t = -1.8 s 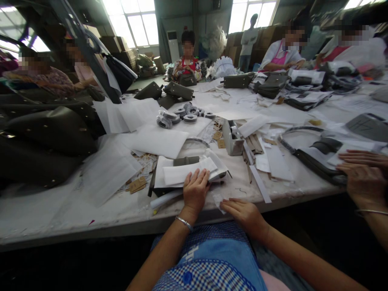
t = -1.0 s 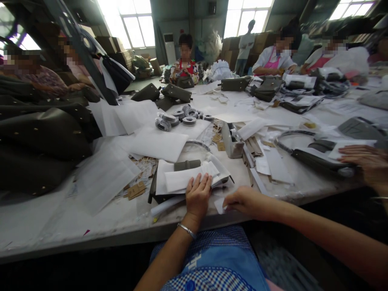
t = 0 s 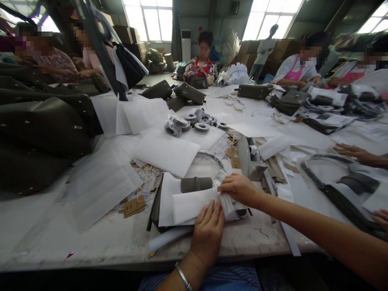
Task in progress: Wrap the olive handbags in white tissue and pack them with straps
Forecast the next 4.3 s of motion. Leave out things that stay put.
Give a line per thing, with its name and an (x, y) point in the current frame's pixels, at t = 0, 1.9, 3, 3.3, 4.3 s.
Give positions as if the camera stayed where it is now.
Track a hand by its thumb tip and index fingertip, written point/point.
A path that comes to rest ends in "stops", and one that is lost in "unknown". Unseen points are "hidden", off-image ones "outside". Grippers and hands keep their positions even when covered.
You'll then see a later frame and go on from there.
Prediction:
clear tape strip: hidden hidden (263, 201) (222, 192) (216, 187)
left hand: (223, 221)/(224, 208) (217, 218)/(225, 202) (217, 219)/(226, 200) (219, 217)/(224, 201) (225, 213)/(225, 211)

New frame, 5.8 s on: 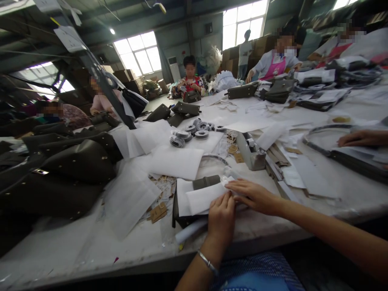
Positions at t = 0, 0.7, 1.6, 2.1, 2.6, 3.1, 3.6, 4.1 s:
olive handbag wrapped in white tissue: (205, 196) (209, 189) (212, 182) stops
left hand: (235, 206)/(235, 198) (195, 210)/(204, 200) (205, 211)/(206, 199) (204, 205)/(210, 196) (204, 206)/(209, 196) (205, 206)/(206, 194) stops
right hand: (234, 198)/(223, 185) (245, 207)/(240, 202) (219, 210)/(214, 200) (295, 183)/(288, 175) (301, 174)/(294, 176) (253, 228)/(246, 229) (302, 216)/(300, 206) (306, 214)/(304, 202)

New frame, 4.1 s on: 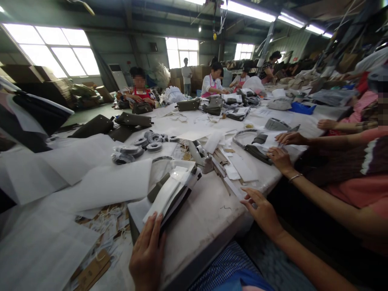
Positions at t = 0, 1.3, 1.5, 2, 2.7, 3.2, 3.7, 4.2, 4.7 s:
olive handbag wrapped in white tissue: (170, 196) (159, 189) (148, 188) (148, 187) (148, 188) (152, 186) stops
left hand: (161, 231)/(159, 217) (148, 225)/(137, 211) (137, 225)/(121, 212) (137, 225)/(122, 212) (138, 224)/(124, 211) (141, 223)/(128, 210) stops
right hand: (242, 199)/(240, 190) (201, 189)/(201, 187) (178, 179)/(175, 165) (186, 190)/(183, 181) (194, 216)/(201, 228) (185, 182)/(188, 170) (189, 189)/(182, 175) (197, 209)/(190, 205) (201, 200)/(203, 213)

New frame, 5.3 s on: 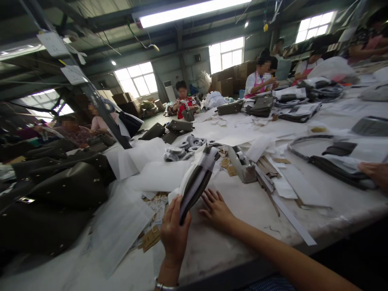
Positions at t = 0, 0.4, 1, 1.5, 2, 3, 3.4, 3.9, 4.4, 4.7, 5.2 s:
olive handbag wrapped in white tissue: (196, 179) (216, 204) (212, 209) (213, 207) (214, 200) (217, 201) (217, 205) (224, 211) (222, 213) (228, 210) (227, 209)
white foam wrapping sheet: (162, 176) (162, 176) (166, 181) (151, 174) stops
clear tape strip: hidden hidden hidden hidden hidden (218, 248) (210, 190) (201, 188) (195, 189) (205, 214) (207, 225)
left hand: (186, 210)/(181, 198) (209, 231)/(215, 220) (212, 233)/(217, 224) (211, 229)/(215, 222) (211, 230)/(216, 218) (211, 230)/(216, 218) (212, 235)/(219, 225) (215, 241)/(222, 233) (215, 240)/(222, 231) (214, 239)/(217, 230) (209, 239)/(212, 224)
right hand: (200, 212)/(201, 196) (235, 239)/(223, 230) (183, 175)/(187, 177) (180, 167)/(181, 167) (219, 223)/(218, 219) (226, 267)/(223, 271) (210, 190)/(207, 188) (196, 186)/(197, 180) (197, 190)/(193, 174) (217, 226)/(210, 229) (224, 246)/(216, 248)

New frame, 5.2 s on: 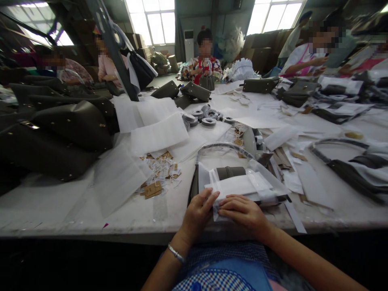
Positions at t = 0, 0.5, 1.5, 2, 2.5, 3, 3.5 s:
clear tape strip: (216, 194) (217, 192) (215, 178) (215, 178) (215, 178) (215, 178) hidden
clear tape strip: hidden hidden hidden (216, 232) (208, 237) (223, 240) (222, 197)
right hand: (227, 215)/(219, 215) (226, 215)/(220, 202) (226, 233)/(215, 227) (227, 235)/(216, 234) (213, 245)/(205, 245) (231, 255)/(223, 254) (223, 191)/(219, 193)

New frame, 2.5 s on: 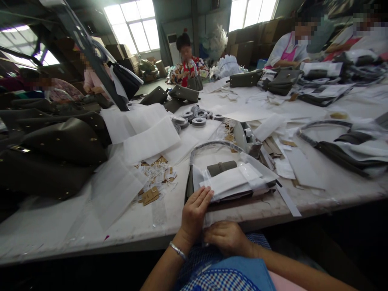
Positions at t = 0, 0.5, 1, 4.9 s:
clear tape strip: (206, 234) (220, 235) (214, 194) hidden
right hand: (211, 240)/(204, 242) (228, 247)/(220, 248) (215, 187)/(212, 189) (265, 142)/(263, 147)

